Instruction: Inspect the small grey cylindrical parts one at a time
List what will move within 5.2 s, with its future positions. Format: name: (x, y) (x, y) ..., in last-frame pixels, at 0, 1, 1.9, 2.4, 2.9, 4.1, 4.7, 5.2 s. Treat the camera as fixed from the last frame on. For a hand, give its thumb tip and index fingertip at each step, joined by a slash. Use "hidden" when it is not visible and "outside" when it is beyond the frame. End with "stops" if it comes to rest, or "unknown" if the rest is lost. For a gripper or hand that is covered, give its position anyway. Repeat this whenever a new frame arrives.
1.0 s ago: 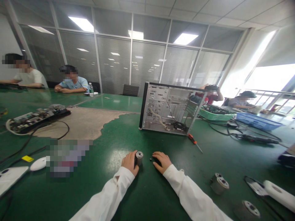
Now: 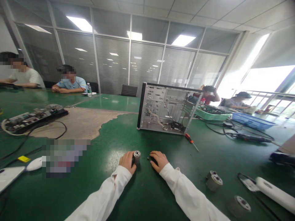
grey metal cylinder: (136, 157) (209, 188) (217, 191) (216, 190) (218, 190) (225, 192) stops
grey metal cylinder: (239, 207) (239, 207) (239, 207) (239, 207) hidden (220, 202) (141, 159) (141, 156)
left hand: (133, 164)/(135, 153) (138, 165)/(144, 164) (138, 165)/(144, 164) (139, 164)/(144, 163) (139, 164)/(144, 163) (139, 164)/(144, 163) (137, 161)/(140, 152) (139, 160)/(140, 154)
right hand: (152, 162)/(150, 156) (207, 196)/(209, 181) (158, 166)/(153, 168) (224, 187)/(223, 184) (220, 188)/(220, 181) (217, 205)/(214, 192) (142, 168)/(142, 148) (145, 164)/(145, 150)

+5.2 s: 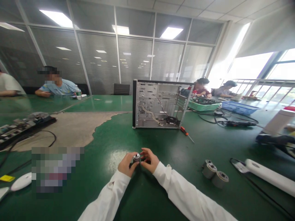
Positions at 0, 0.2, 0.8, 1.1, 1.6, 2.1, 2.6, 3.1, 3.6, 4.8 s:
grey metal cylinder: (137, 159) (137, 160) (130, 154) (127, 153) (125, 152) (137, 160) (135, 160) (138, 157) (139, 157) (131, 152)
left hand: (137, 161)/(137, 155) (136, 160)/(133, 152) (126, 151)/(126, 150) (124, 151)/(127, 151) (124, 150)/(126, 150) (133, 153)/(128, 155) (135, 156)/(129, 156) (137, 159)/(133, 154) (141, 164)/(135, 152) (130, 152)/(129, 152)
right hand: (143, 164)/(142, 149) (142, 163)/(142, 150) (143, 157)/(143, 151) (143, 158)/(143, 152) (142, 162)/(141, 152) (141, 168)/(139, 153) (141, 167)/(140, 152) (143, 156)/(144, 151) stops

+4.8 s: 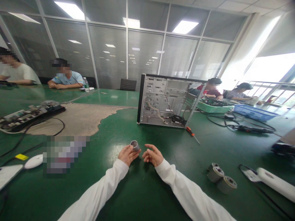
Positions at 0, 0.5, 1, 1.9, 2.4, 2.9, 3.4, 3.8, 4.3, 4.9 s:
grey metal cylinder: (135, 146) (136, 150) (137, 153) (137, 154) (139, 154) (138, 153) (134, 151) stops
left hand: (133, 146)/(132, 145) (137, 157)/(135, 143) (138, 158)/(135, 143) (139, 160)/(138, 151) (140, 161)/(138, 152) (139, 160)/(138, 152) (134, 156)/(133, 148) (130, 157)/(132, 143) stops
right hand: (148, 150)/(146, 146) (148, 150)/(148, 146) (147, 151)/(147, 147) (147, 151)/(146, 147) (142, 153)/(140, 149) (144, 149)/(142, 147) (148, 155)/(147, 154) (155, 144)/(154, 143) (154, 145)/(153, 144) (153, 146)/(152, 145)

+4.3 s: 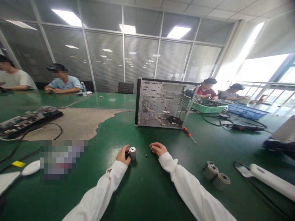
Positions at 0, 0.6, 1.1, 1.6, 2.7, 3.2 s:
grey metal cylinder: (133, 153) (132, 153) (132, 154) (138, 160) (216, 184) (231, 195)
left hand: (127, 159)/(129, 146) (127, 159)/(130, 147) (126, 158)/(130, 149) (132, 162)/(137, 154) stops
right hand: (152, 146)/(151, 145) (151, 148)/(150, 147) (147, 154)/(145, 149) (139, 166)/(140, 151) (207, 188)/(209, 176) (148, 159)/(143, 159)

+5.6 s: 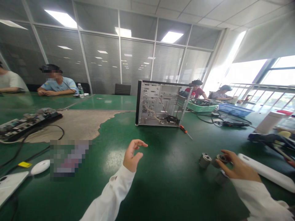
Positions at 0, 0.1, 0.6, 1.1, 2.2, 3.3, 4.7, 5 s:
grey metal cylinder: hidden (221, 155) (144, 149) (142, 149) (143, 148) (142, 148) (149, 150) (148, 152)
left hand: (141, 155)/(143, 144) (139, 154)/(141, 146) (136, 155)/(137, 147) (143, 152)/(143, 146) (141, 146)/(140, 144) (140, 144)/(145, 147) (151, 159)/(151, 145) (151, 160)/(150, 146)

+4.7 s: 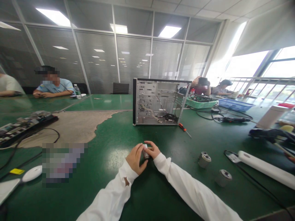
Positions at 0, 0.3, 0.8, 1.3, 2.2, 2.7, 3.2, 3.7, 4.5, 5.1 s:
grey metal cylinder: (145, 152) (144, 153) (138, 151) (140, 151) (139, 151) (138, 151) (146, 154) (198, 190) (234, 188) (234, 188)
left hand: (147, 162)/(146, 147) (146, 162)/(145, 147) (139, 150)/(136, 146) (140, 152)/(140, 148) (138, 155)/(138, 149) (136, 156)/(137, 148) (141, 159)/(143, 154) (149, 165)/(152, 163) stops
right hand: (144, 149)/(145, 143) (144, 149)/(143, 144) (140, 158)/(140, 147) (141, 157)/(141, 146) (149, 148)/(148, 147) (158, 157)/(156, 150) (152, 165)/(150, 150) (200, 197)/(200, 180) (185, 177)/(180, 165) (155, 155)/(151, 158)

